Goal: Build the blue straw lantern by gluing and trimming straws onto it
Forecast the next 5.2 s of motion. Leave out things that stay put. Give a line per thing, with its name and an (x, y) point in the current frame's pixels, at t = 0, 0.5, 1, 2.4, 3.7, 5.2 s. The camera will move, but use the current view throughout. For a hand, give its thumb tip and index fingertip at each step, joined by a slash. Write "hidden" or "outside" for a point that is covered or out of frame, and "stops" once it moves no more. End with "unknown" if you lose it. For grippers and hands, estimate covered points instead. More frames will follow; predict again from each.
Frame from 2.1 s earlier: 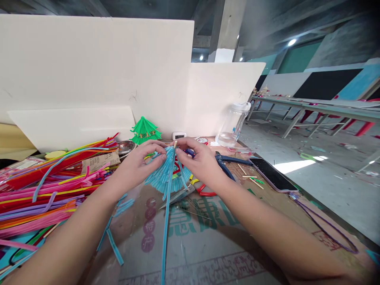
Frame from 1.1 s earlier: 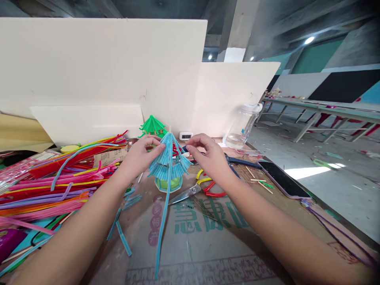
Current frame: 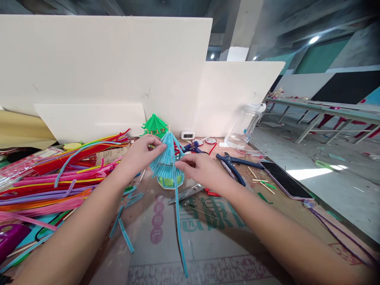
long blue straw: (178, 206) (177, 206) (166, 203) (183, 202) (182, 203) (180, 206)
right hand: (175, 162)/(184, 173) (171, 170)/(177, 170) (171, 167)/(173, 159) (174, 165)/(175, 156) (175, 160)/(176, 155) (179, 159)/(177, 159)

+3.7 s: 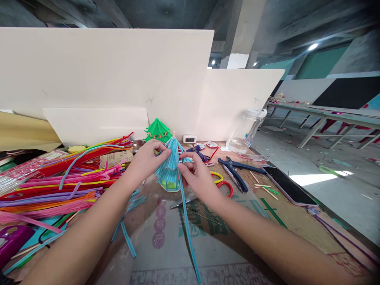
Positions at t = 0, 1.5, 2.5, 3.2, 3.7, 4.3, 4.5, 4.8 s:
long blue straw: (185, 207) (183, 210) (177, 211) (177, 209) stops
dark blue hot glue gun: (195, 150) (195, 150) (194, 151) (211, 146) (206, 167) stops
left hand: (171, 150)/(166, 156) (173, 152)/(169, 158) (175, 157)/(163, 162) (171, 153)/(162, 162) stops
right hand: (179, 164)/(179, 160) (182, 163)/(180, 163) (196, 158)/(197, 152) (203, 155)/(201, 155) (196, 177)/(201, 175) (196, 177)/(200, 174) stops

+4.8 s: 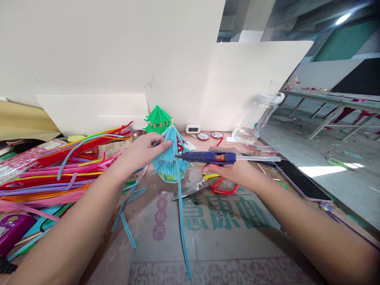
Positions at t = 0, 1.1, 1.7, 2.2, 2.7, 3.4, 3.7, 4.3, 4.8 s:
long blue straw: (180, 203) (180, 204) (181, 203) (181, 204) (181, 205) (180, 205) (181, 206) (184, 206) (208, 204)
dark blue hot glue gun: (211, 158) (213, 155) (212, 156) (213, 155) (213, 129) (202, 139) stops
right hand: (200, 168)/(204, 165) (201, 165)/(204, 162) (201, 165)/(205, 164) (201, 166)/(205, 164) (210, 136)/(210, 138) (219, 130)/(223, 125) (200, 149)/(200, 162) (180, 169)/(188, 161) (184, 164)/(185, 160)

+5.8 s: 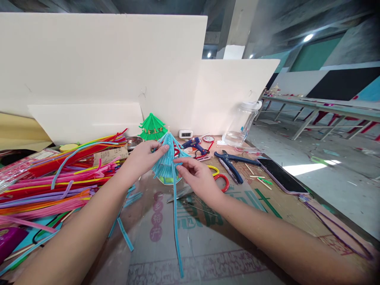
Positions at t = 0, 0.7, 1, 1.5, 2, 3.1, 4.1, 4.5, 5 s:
blue straw lantern: (169, 160) (171, 160) (174, 161) (170, 160) (175, 161) (175, 162) (175, 164) (177, 164) (174, 161)
left hand: (170, 146)/(158, 158) (173, 148)/(161, 160) (176, 151)/(165, 163) (171, 147)/(159, 159) (174, 152)/(163, 162) (175, 154)/(167, 162) (165, 159)/(163, 165) (167, 160)/(164, 166) (167, 156)/(166, 157)
right hand: (178, 167)/(173, 164) (185, 158)/(182, 150) (184, 160)/(181, 160) (220, 125)/(217, 133) (191, 151)/(188, 151) (189, 155)/(186, 154) (196, 148)/(196, 160) (194, 158)/(197, 160) (235, 122)/(237, 130)

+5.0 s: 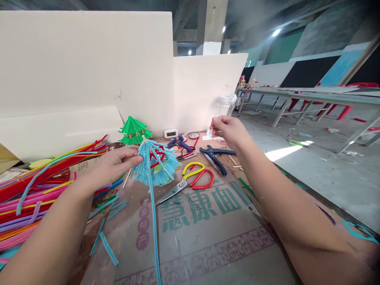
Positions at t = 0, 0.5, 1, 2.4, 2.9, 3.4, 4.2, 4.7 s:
blue straw lantern: (153, 163) (158, 166) (160, 166) hidden (148, 159) stops
long blue straw: (154, 212) (153, 213) (155, 213) hidden (151, 207) (167, 203) stops
left hand: (144, 159)/(146, 160) (145, 164)/(142, 171) (145, 165)/(148, 168) unknown
right hand: (210, 117)/(213, 125) (190, 139)/(187, 135) (184, 144)/(184, 150) (213, 171)/(211, 166) (214, 120)/(215, 129) (206, 114)/(192, 114) (185, 138)/(176, 129) (168, 162)/(157, 151)

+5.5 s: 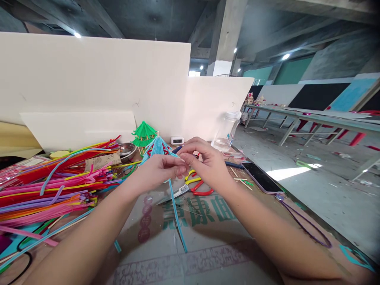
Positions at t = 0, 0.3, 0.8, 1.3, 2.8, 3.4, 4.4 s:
blue straw lantern: (158, 150) (158, 150) (158, 150) (158, 150) (158, 159) stops
left hand: (188, 168)/(188, 174) (176, 150)/(183, 153) (184, 163)/(189, 144) (181, 155)/(182, 159) (152, 141)/(151, 137) (154, 145)/(155, 136) (163, 153)/(158, 139)
right hand: (182, 154)/(179, 156) (183, 157)/(176, 155) (178, 160)/(172, 160) (183, 159)/(171, 149) (203, 149)/(200, 146) (200, 188)/(187, 184) unknown

